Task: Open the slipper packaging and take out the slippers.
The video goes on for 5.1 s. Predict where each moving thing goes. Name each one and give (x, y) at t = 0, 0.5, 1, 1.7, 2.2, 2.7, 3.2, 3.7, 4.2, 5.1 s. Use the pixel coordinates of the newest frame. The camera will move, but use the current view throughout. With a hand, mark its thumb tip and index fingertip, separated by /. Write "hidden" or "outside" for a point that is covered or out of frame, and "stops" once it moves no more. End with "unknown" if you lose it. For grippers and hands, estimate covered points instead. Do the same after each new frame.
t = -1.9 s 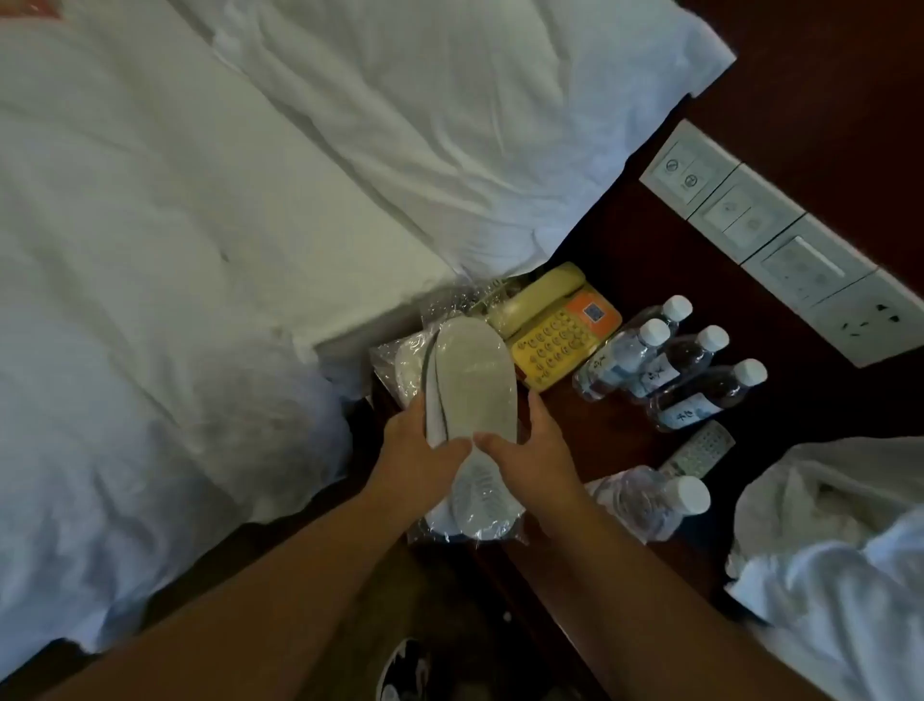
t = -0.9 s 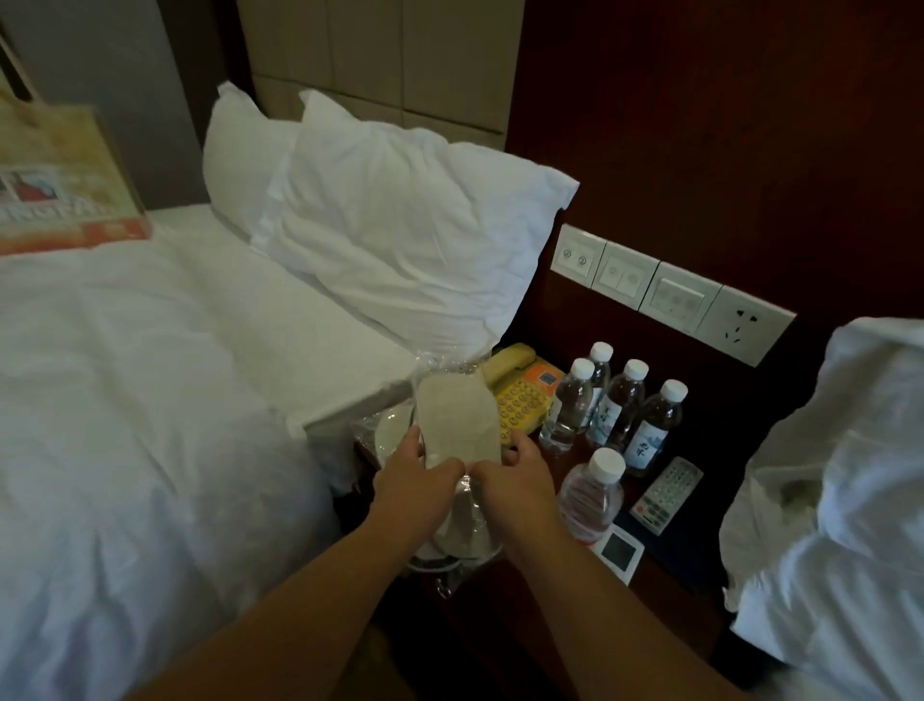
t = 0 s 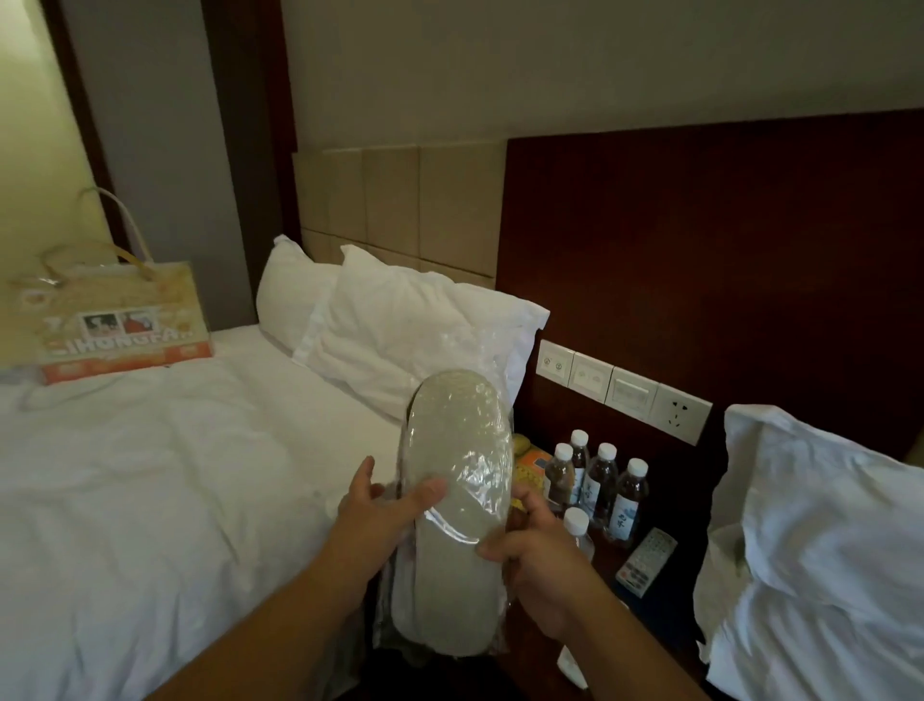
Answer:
pair of dark-trimmed slippers: (453, 510) (404, 501) (394, 568) (380, 595) (358, 577) (375, 569) (428, 537) (485, 466) (517, 399) (656, 367)
clear plastic slipper wrapper: (453, 506) (416, 463) (428, 494) (417, 520) (399, 519) (399, 532) (383, 593) (354, 630) (354, 617) (433, 528)
left hand: (442, 486)/(384, 455) (423, 502)/(380, 459) (414, 563)/(379, 490) (415, 582)/(378, 504) (405, 565)/(368, 490) (396, 573)/(366, 501) (390, 583)/(374, 525) (394, 576)/(388, 528) (397, 573)/(383, 541) (414, 511)/(405, 474)
right hand: (481, 563)/(479, 492) (520, 388)/(558, 342) (524, 355)/(521, 347) (426, 343)/(449, 301) (438, 473)/(420, 412) (458, 449)/(450, 425) (498, 466)/(498, 395) (551, 378)/(550, 334) (539, 396)/(530, 356) (696, 331)/(674, 332)

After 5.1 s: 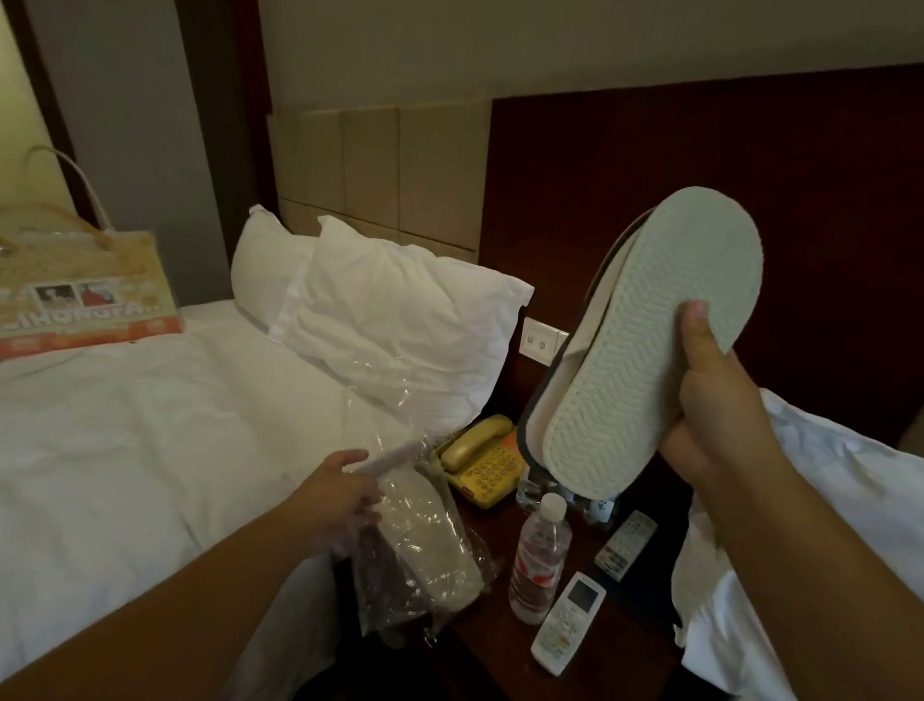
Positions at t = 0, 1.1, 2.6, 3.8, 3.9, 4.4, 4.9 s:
pair of dark-trimmed slippers: (642, 344) (602, 396) (490, 494) (492, 523) stops
clear plastic slipper wrapper: (404, 513) (483, 500) (469, 493) (469, 493) (469, 493) hidden hidden
clear plastic slipper wrapper: (436, 549) (436, 549) (436, 549) (410, 525) (411, 516) (419, 474) (385, 508)
white slipper with gray logo: (433, 546) (433, 546) (433, 546) (411, 525) (412, 516) (420, 473) (388, 505)
left hand: (379, 498)/(372, 458) (497, 443)/(468, 438) (498, 500)/(457, 500) (406, 531)/(400, 540) (399, 518)/(390, 535) (374, 518)/(354, 527) (363, 494)/(359, 433)
right hand: (689, 304)/(664, 305) (625, 364)/(610, 365) (554, 418)/(572, 394) (502, 426)/(520, 393) (491, 433)/(511, 399) (446, 466)/(481, 442) (399, 543)/(410, 469)

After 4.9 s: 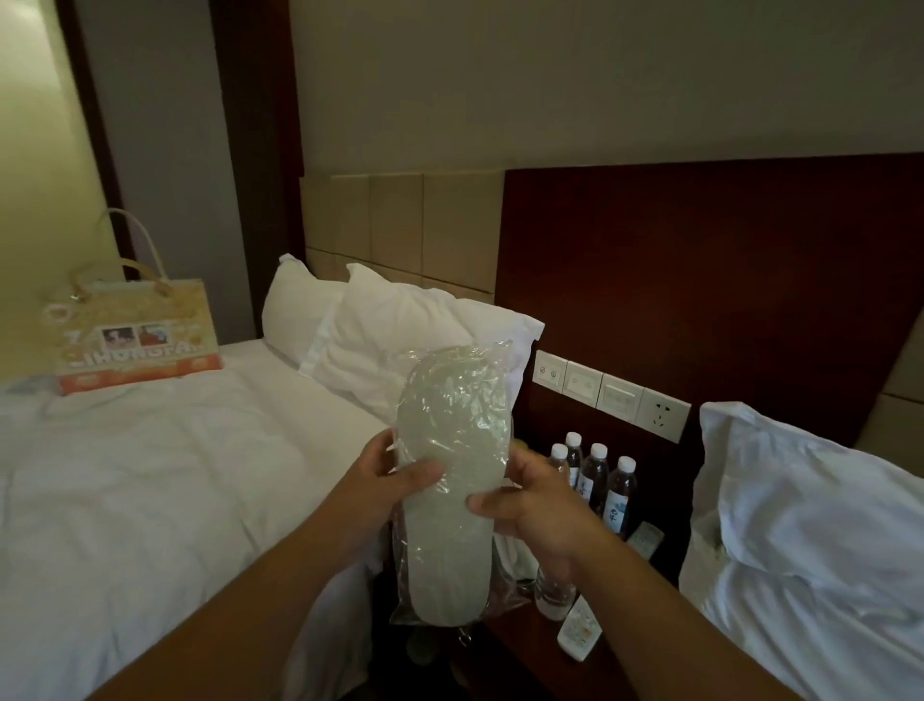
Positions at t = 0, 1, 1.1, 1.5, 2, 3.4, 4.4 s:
clear plastic slipper wrapper: (453, 487) (422, 564) (427, 572) (428, 564) (452, 565) (439, 545) (415, 573)
white slipper with gray logo: (453, 487) (422, 569) (427, 574) (428, 573) (451, 568) (442, 533) (484, 483)
white slipper with gray logo: hidden hidden hidden hidden (439, 552) (432, 521) (471, 470)
left hand: (444, 470)/(431, 432) (449, 502)/(450, 478) (448, 511)/(449, 483) (455, 515)/(451, 483) (465, 546)/(455, 487) (456, 536)/(446, 468) (467, 490)/(450, 397)
right hand: (467, 510)/(470, 459) (519, 429)/(508, 423) (526, 396)/(522, 398) (533, 388)/(545, 357) (514, 356)/(514, 362) (498, 484)/(474, 420) (526, 373)/(529, 327)

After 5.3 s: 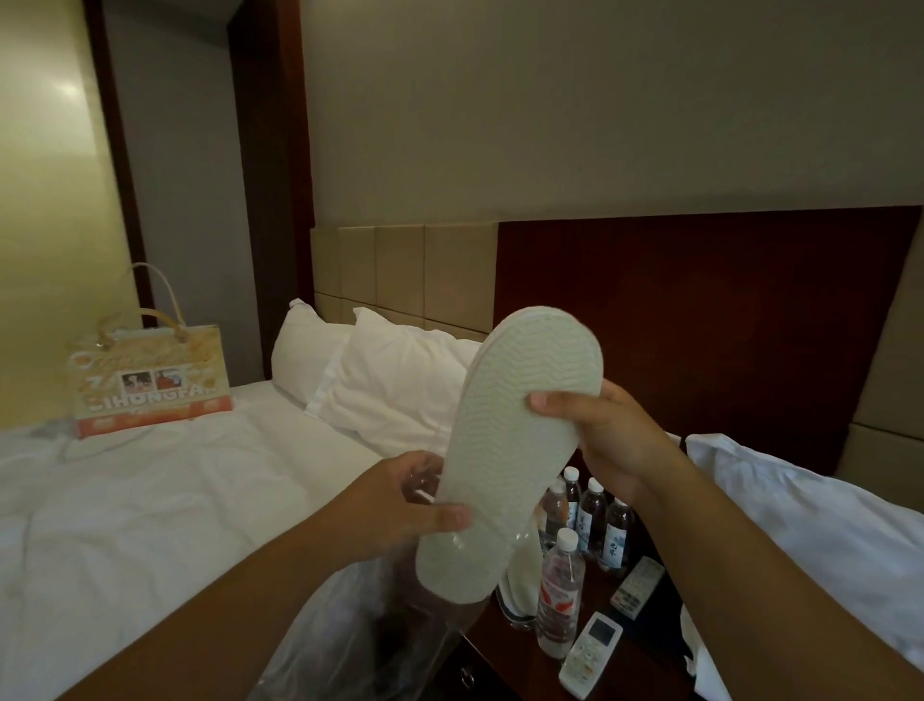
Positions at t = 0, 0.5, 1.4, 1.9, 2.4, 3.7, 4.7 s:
clear plastic slipper wrapper: (404, 607) (404, 597) (415, 579) (432, 529) (426, 520) (372, 553) (372, 553)
white slipper with gray logo: (508, 452) (512, 418) (562, 398) (558, 403) (526, 427) (461, 457) (422, 449)
white slipper with gray logo: (505, 449) hidden hidden hidden hidden (484, 457) (512, 450)
left hand: (473, 513)/(466, 474) (468, 486)/(464, 462) (387, 520)/(384, 509) (389, 515)/(378, 496) (459, 569)/(451, 542) (498, 498)/(468, 434) (423, 448)/(423, 435)
right hand: (532, 405)/(525, 373) (502, 431)/(498, 402) (543, 410)/(552, 389) (545, 421)/(546, 404) (515, 439)/(513, 427) (474, 455)/(472, 439) (525, 437)/(560, 393)

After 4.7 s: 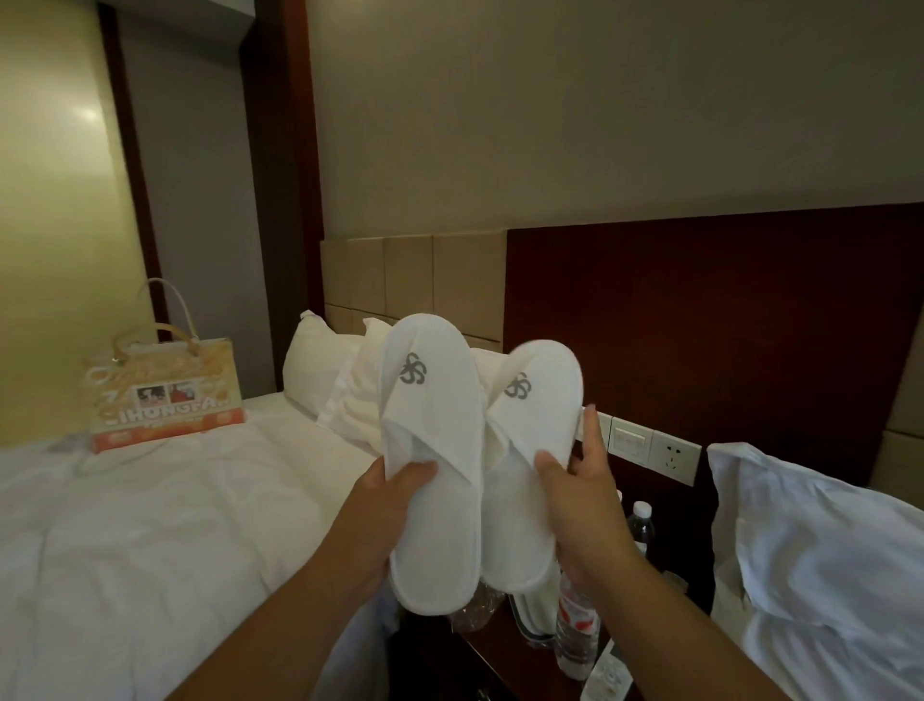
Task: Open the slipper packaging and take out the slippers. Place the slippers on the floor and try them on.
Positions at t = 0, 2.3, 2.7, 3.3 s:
white slipper with gray logo: (433, 463) (391, 495) (372, 514) (345, 541)
white slipper with gray logo: (527, 463) (472, 584) (478, 480) (468, 465)
right hand: (540, 449)/(575, 402) (417, 508)/(418, 534) (459, 487)/(476, 441) (477, 445)/(486, 405)

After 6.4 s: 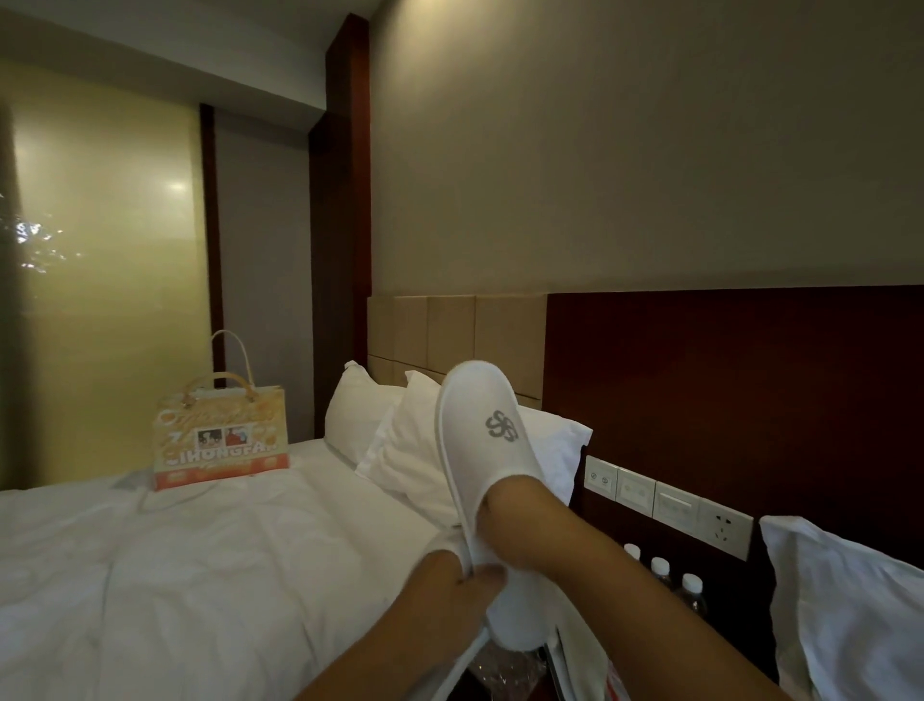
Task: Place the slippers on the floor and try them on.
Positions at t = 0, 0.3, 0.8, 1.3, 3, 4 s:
white slipper with gray logo: (440, 600) (420, 576) (397, 495) (416, 473) (378, 463) (371, 538)
white slipper with gray logo: (495, 499) (477, 459) (497, 457) (510, 463) (490, 503) (430, 589)
left hand: (502, 566)/(509, 559) (488, 537)/(431, 590) (427, 499)/(431, 520) (452, 495)/(437, 490) (333, 458)/(337, 472) (368, 490)/(383, 490)
right hand: (487, 514)/(488, 539) (470, 456)/(467, 470) (490, 519)/(490, 460) (477, 517)/(494, 484) (539, 470)/(531, 461) (487, 532)/(467, 507)

